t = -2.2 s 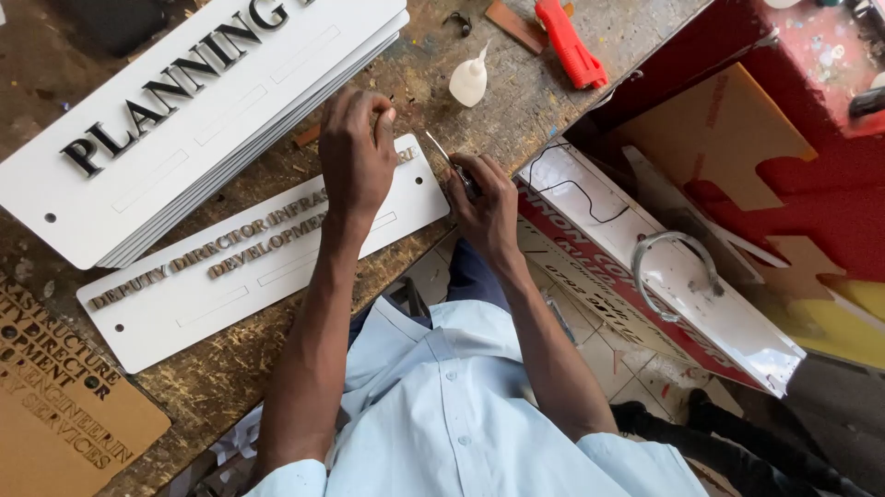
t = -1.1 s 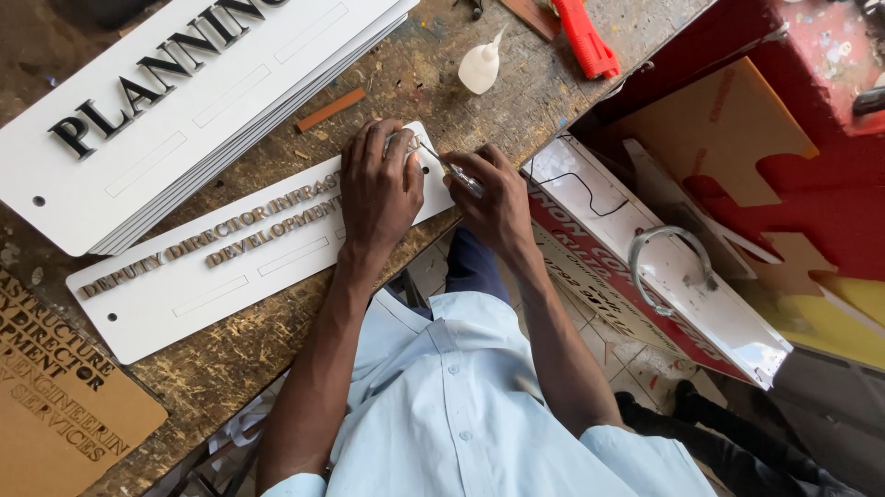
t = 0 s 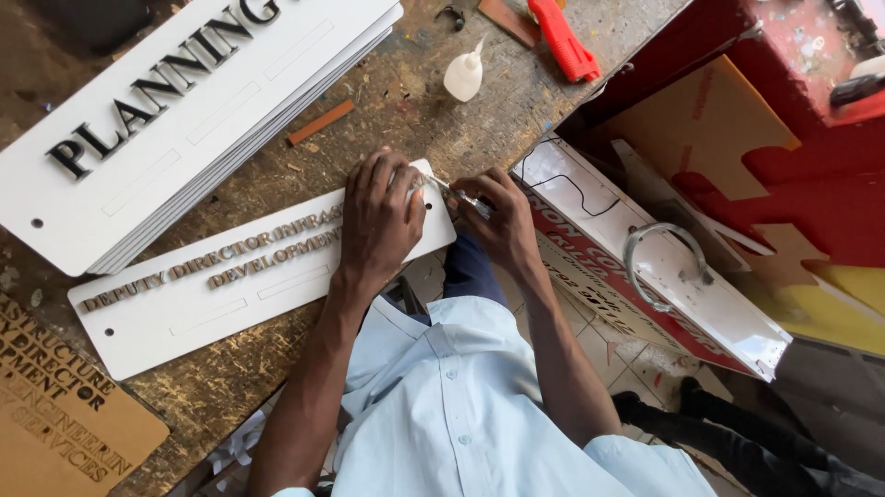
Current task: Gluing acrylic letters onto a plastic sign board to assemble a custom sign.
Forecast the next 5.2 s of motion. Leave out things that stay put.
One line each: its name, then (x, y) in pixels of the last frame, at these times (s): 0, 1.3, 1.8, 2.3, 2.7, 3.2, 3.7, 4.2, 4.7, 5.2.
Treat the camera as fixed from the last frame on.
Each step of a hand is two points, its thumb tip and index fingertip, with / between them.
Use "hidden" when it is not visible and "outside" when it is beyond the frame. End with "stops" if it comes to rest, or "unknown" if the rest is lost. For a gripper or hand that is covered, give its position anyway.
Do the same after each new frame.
small clear-handled screwdriver: (456, 193) (460, 178) (490, 165) (513, 177) (484, 185) (479, 182) (479, 181) (485, 176) (502, 172) (476, 181)
left hand: (416, 191)/(415, 177) (438, 190)/(439, 172) (441, 197)/(412, 153) (447, 207)/(417, 164) (448, 211)/(422, 173) stops
right hand: (450, 199)/(452, 187) (471, 179)/(471, 164) (514, 163)/(517, 158) (535, 171)/(551, 162) (503, 178)/(517, 174) (501, 175)/(512, 175) (500, 174)/(508, 172) (504, 168)/(513, 168) (523, 166)/(530, 166) (485, 173)/(510, 153)

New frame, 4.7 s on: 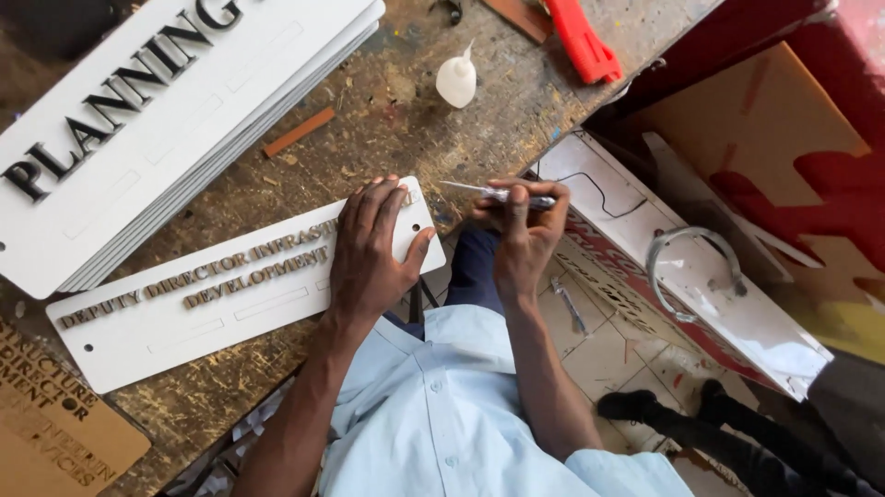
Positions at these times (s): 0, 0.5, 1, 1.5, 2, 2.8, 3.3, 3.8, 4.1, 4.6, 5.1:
small clear-handled screwdriver: (498, 193) (470, 200) (473, 204) (499, 218) hidden hidden (448, 231) (465, 236) (475, 239) (465, 220) (466, 221)
left hand: (435, 229)/(406, 191) (434, 233)/(407, 193) (431, 234)/(403, 194) (364, 224)/(360, 200) (267, 252)/(276, 235) (289, 247)/(284, 224) (220, 292)/(197, 253) (330, 299)/(291, 211) (326, 294)/(300, 224) (325, 293)/(298, 244) (323, 297)/(295, 221)
right hand: (521, 189)/(531, 187) (474, 198)/(505, 175) (463, 212)/(480, 194) (469, 232)/(485, 218) (445, 189)/(407, 152) (430, 161)/(424, 179) (400, 234)/(391, 207) (394, 251)/(389, 229) (431, 240)/(431, 234) (428, 229)/(440, 191) (429, 236)/(439, 198)

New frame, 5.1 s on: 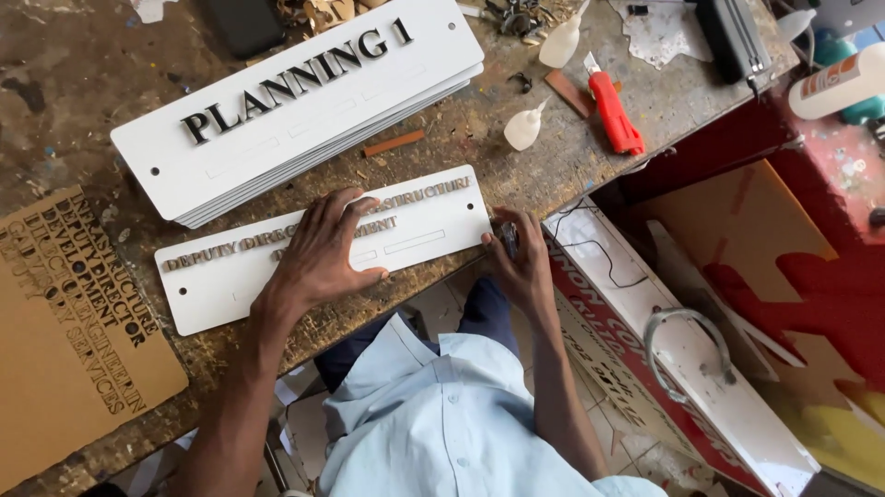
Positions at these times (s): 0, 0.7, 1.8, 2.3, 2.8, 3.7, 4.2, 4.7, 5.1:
white sign board lettered DEPUTY DIRECTOR INFRASTRUCTURE DEVELOPMENT: (326, 250) (340, 233) (331, 231) stops
small clear-handled screwdriver: (509, 237) (513, 237) (536, 193) (521, 180) stops
narrow orange-brown acrylic strip: (393, 144) (393, 144) (393, 139) (400, 144) (357, 232) (351, 244) stops
left hand: (380, 276)/(378, 205) (399, 254)/(377, 182) (383, 171)/(392, 152) (388, 154)/(399, 126) (342, 246)/(343, 223) (322, 257)/(323, 251) stops
right hand: (484, 235)/(496, 208) (492, 257)/(505, 204) (481, 178)/(478, 140) (443, 159)/(434, 136) (390, 225)/(375, 225) (386, 238)/(372, 238) (396, 232)/(385, 228) (389, 229)/(381, 225) (389, 228)/(381, 226)

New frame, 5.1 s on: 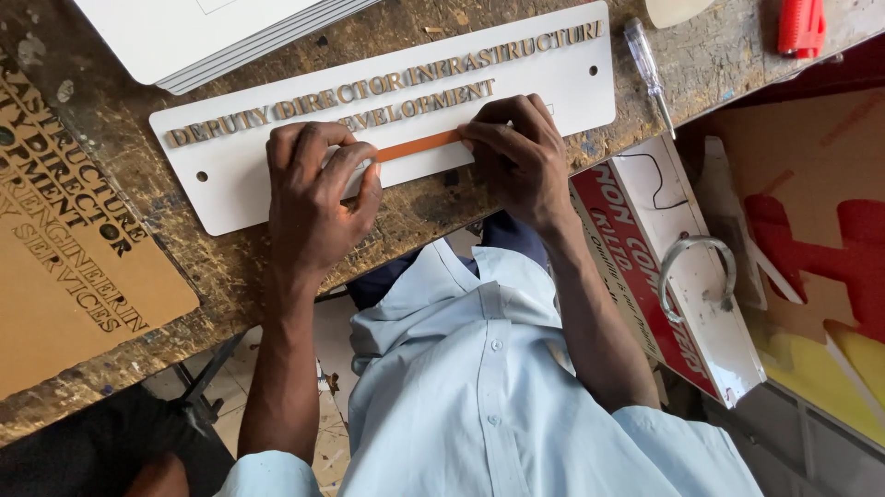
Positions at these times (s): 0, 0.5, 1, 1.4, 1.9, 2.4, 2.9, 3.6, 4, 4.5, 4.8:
right hand: (469, 135)/(459, 131) (469, 134)/(459, 130) (469, 134)/(461, 132) (471, 135)/(460, 135) (470, 134)/(459, 133) (468, 134)/(460, 133) (470, 134)/(459, 133) (472, 133)/(462, 129) (468, 136)/(461, 132) (471, 134)/(464, 130) (523, 138)/(516, 131)

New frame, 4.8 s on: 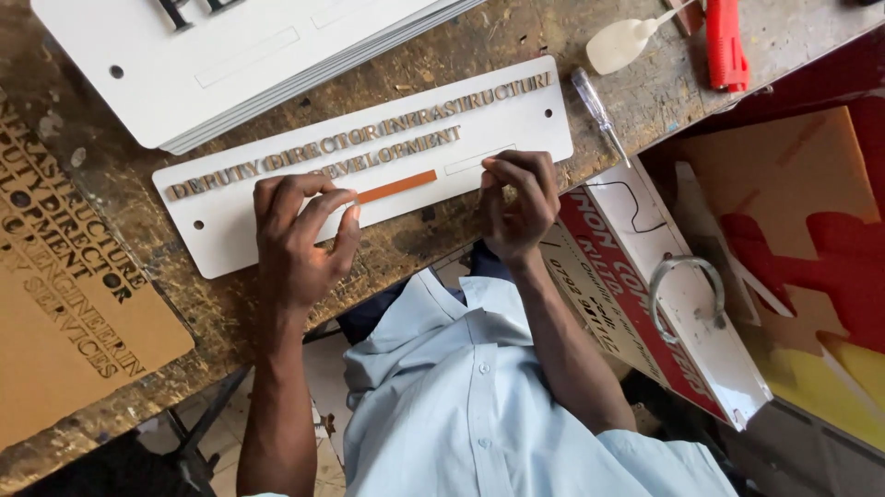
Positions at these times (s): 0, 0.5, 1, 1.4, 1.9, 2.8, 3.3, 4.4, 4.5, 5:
narrow orange-brown acrylic strip: (394, 186) (396, 185) (396, 184) (406, 183) (410, 181) (410, 186) (412, 196) (409, 200) (407, 203) (414, 192)
left hand: (351, 207)/(352, 195) (360, 211)/(371, 205) (356, 207)/(370, 200) (398, 211)/(400, 191) (394, 198)/(406, 188) (387, 196)/(404, 191) (391, 211)/(408, 195) (388, 217)/(405, 204) stops
right hand: (489, 168)/(481, 162) (453, 190)/(434, 180) (452, 187)/(435, 179) (450, 190)/(437, 179) (446, 193)/(439, 181) (450, 193)/(431, 180) (435, 205)/(434, 186) (429, 217)/(435, 190) (433, 219)/(437, 193) (450, 202)/(446, 182)

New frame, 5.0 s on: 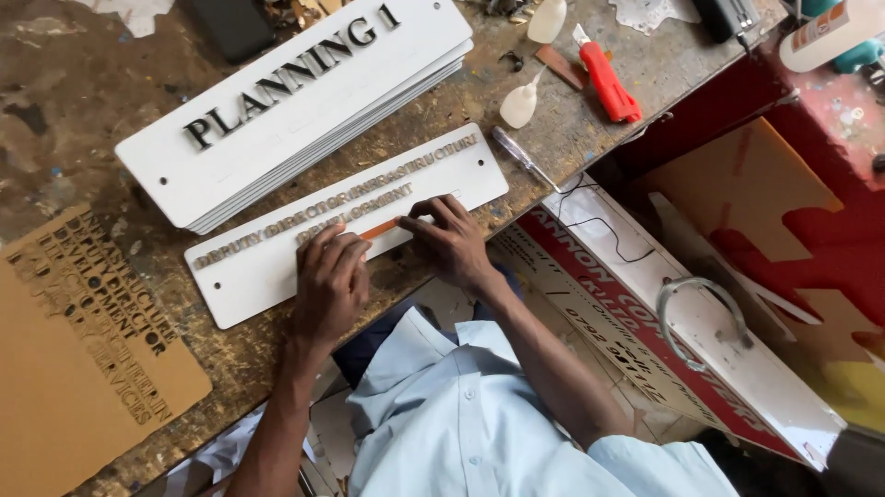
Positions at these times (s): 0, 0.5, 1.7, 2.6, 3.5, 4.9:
white sign board lettered DEPUTY DIRECTOR INFRASTRUCTURE DEVELOPMENT: (348, 225) (348, 225) (348, 225) (344, 214) (334, 201) (330, 212)
left hand: (358, 254)/(368, 245) (354, 252)/(367, 245) (356, 247)/(353, 235) (210, 298)/(173, 274) (193, 305)/(158, 287) (199, 302)/(176, 292)
right hand: (409, 240)/(399, 223) (413, 237)/(398, 227) (411, 232)/(391, 222) (483, 183)/(492, 139) (478, 164)/(496, 117) (486, 171)/(495, 135)

